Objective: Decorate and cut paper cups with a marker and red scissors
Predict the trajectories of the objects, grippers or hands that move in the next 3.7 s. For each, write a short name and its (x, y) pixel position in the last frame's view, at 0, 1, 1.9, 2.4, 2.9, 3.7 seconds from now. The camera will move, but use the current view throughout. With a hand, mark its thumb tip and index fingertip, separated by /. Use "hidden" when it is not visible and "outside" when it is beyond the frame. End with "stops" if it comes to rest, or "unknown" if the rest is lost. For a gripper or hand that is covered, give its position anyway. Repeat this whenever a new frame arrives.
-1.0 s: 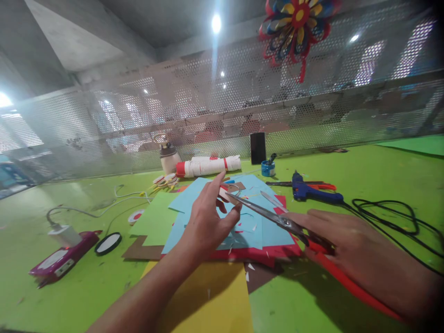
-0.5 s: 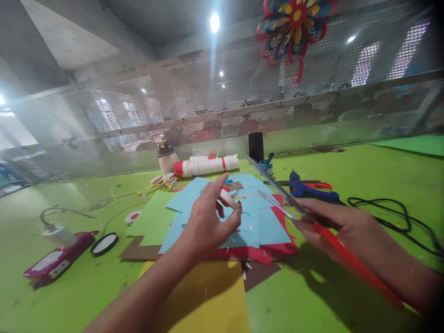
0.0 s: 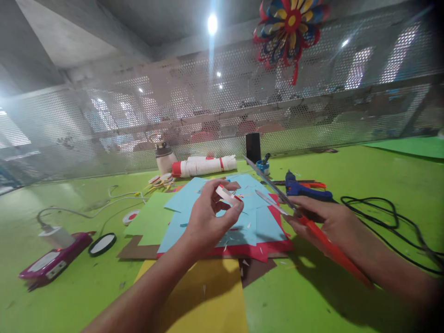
red-handled scissors: (300, 215) (294, 221) (286, 221) (280, 221) (297, 201) (286, 196)
cut white paper cup base: (228, 196) (225, 190) (220, 189) (221, 190) (232, 195) (246, 206)
left hand: (242, 204)/(231, 188) (237, 199)/(224, 180) (228, 195)/(211, 182) (230, 199)/(224, 179) (243, 212)/(231, 184) (258, 232)/(243, 185)
right hand: (287, 216)/(280, 202) (279, 225)/(271, 214) (277, 224)/(272, 213) (278, 228)/(274, 213) (278, 205)/(274, 196) (259, 201)/(255, 184)

